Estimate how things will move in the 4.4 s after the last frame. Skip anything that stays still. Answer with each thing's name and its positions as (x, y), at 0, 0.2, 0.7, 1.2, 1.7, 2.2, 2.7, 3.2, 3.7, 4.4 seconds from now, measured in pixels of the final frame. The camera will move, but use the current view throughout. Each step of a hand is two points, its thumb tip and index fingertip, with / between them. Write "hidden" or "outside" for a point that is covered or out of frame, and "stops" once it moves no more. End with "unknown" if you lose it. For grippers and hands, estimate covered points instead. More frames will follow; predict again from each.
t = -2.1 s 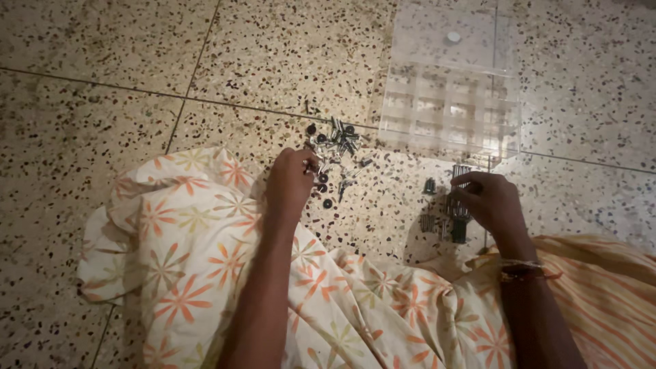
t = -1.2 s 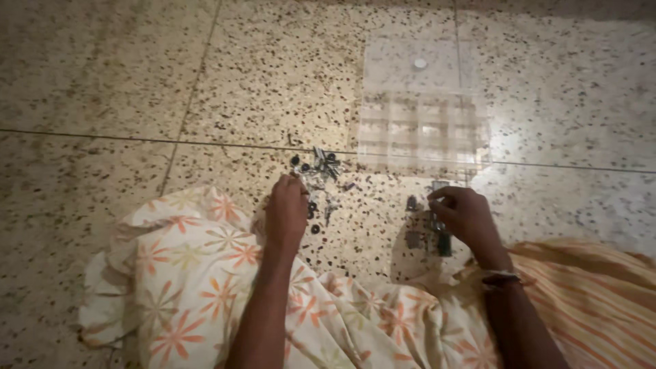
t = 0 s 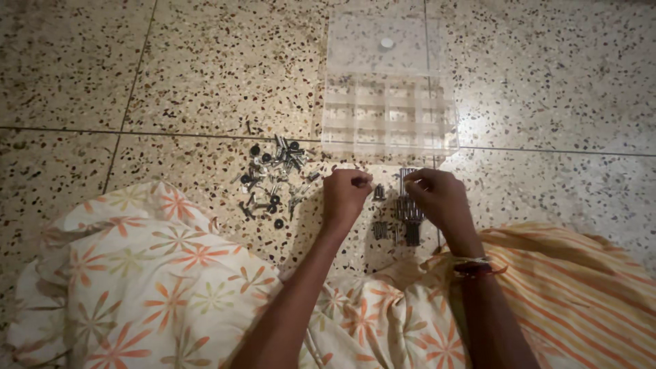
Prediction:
short dark bolt: hidden hidden hidden hidden hidden hidden hidden (257, 205) (276, 197) (372, 196)
left hand: (372, 185)/(370, 177) (366, 183)/(370, 175) (362, 194)/(370, 180) (370, 200)/(371, 182) (361, 190)/(372, 178) (367, 196)/(372, 180) (237, 209)/(240, 197) (259, 213)/(258, 203) (274, 201)/(274, 193) (370, 199)/(364, 198)
right hand: (409, 185)/(411, 179) (402, 187)/(402, 180) (392, 199)/(388, 189) (385, 200)/(387, 191) (391, 201)/(387, 194) (393, 199)/(395, 186) (404, 186)/(404, 177) (395, 189)/(399, 183) (417, 184)/(420, 181) (407, 192)/(407, 183)

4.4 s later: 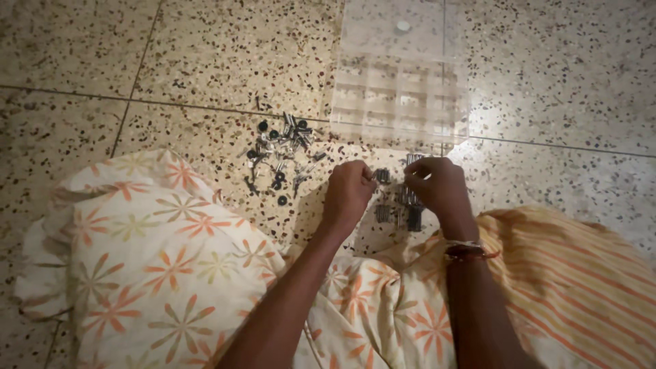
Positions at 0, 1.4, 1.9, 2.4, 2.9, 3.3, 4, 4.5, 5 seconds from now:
left hand: (372, 181)/(367, 180) (380, 187)/(380, 161) (380, 188)/(379, 162) (378, 180)/(378, 170) (377, 181)/(375, 170) (373, 180)/(375, 172) stops
right hand: (410, 177)/(411, 168) (394, 182)/(400, 170) (392, 183)/(399, 171) (388, 182)/(384, 166) (396, 181)/(397, 158) (402, 180)/(402, 178) stops

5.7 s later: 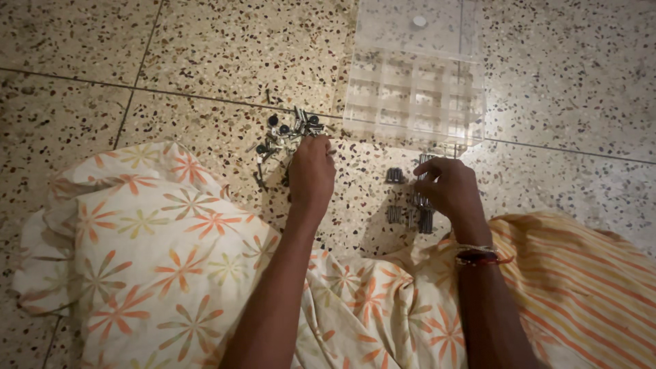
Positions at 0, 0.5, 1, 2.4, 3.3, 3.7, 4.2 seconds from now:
left hand: (325, 155)/(326, 148) (325, 155)/(326, 154) (368, 170)/(378, 168) (385, 178)/(385, 167) (385, 174)/(384, 164) (383, 176)/(384, 165) (362, 159)/(368, 153)

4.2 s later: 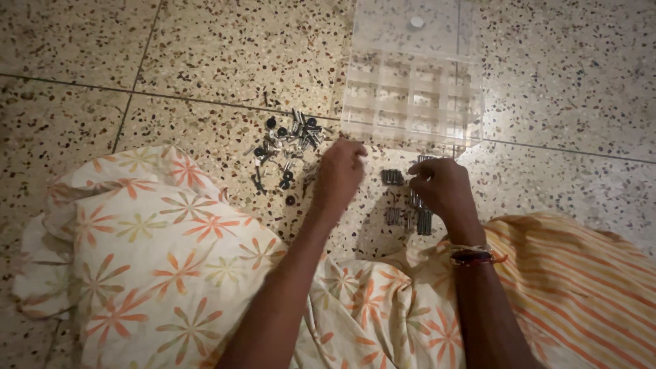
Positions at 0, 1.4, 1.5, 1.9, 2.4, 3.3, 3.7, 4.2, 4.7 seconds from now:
short dark bolt: hidden hidden hidden (263, 137) (261, 135) (399, 176) (396, 174) (407, 170) (401, 176)
left hand: (359, 159)/(365, 153) (255, 141)/(252, 126) (265, 138)/(257, 128) (268, 141)/(259, 137) (266, 139)/(259, 128) (397, 177)/(396, 189) (388, 174)/(392, 184) (369, 165)/(367, 167) (369, 170)/(371, 166)
right hand: (416, 179)/(413, 169) (415, 179)/(417, 172) (414, 179)/(415, 173) (412, 181)/(414, 175) (420, 178)/(422, 171) (407, 181)/(402, 170) (400, 180)/(395, 176) (408, 171)/(410, 165) (409, 173)/(405, 167)

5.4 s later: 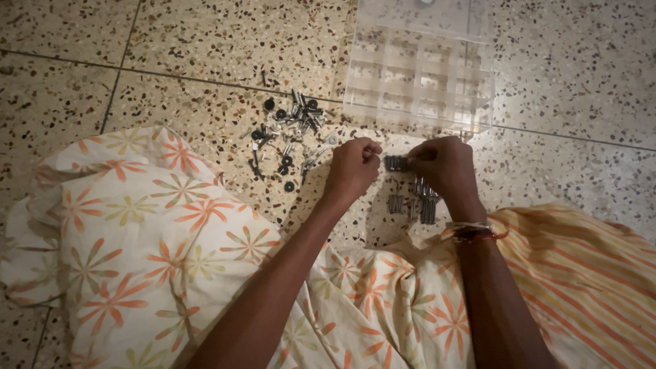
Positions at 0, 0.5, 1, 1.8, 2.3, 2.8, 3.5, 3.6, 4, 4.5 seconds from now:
left hand: (374, 157)/(378, 151) (374, 157)/(379, 149) (381, 167)/(384, 148) (387, 176)/(389, 156) (388, 176)/(388, 161) (385, 174)/(389, 160) (387, 179)/(388, 157) (389, 180)/(388, 158) (391, 179)/(389, 157) (395, 179)/(390, 159)
right hand: (411, 161)/(413, 155) (416, 160)/(419, 152) (433, 155)/(431, 143) (409, 164)/(404, 158) (406, 173)/(402, 160) (402, 173)/(399, 159) (407, 168)/(407, 155) stops

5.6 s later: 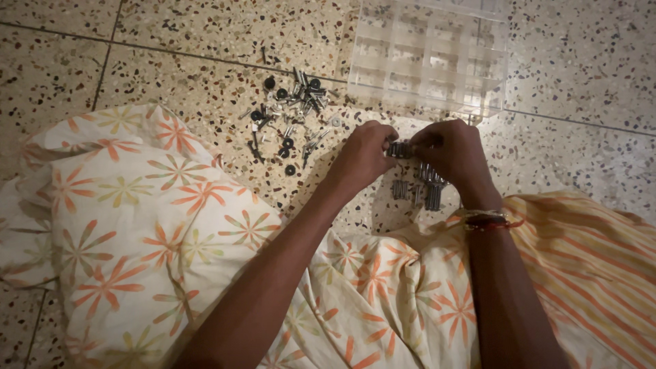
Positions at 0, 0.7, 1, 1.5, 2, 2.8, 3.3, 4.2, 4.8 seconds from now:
bunch of short dark bolts: (399, 150) (399, 150) (396, 150) (396, 150) (397, 150) (398, 152) (395, 154) (392, 161) (394, 162)
right hand: (417, 151)/(415, 141) (419, 155)/(416, 138) (407, 159)/(407, 146) (409, 156)/(406, 146) (410, 155)/(407, 145) (409, 157)/(405, 148) (403, 161)/(400, 152) (400, 166)/(399, 158) (399, 172)/(400, 153)

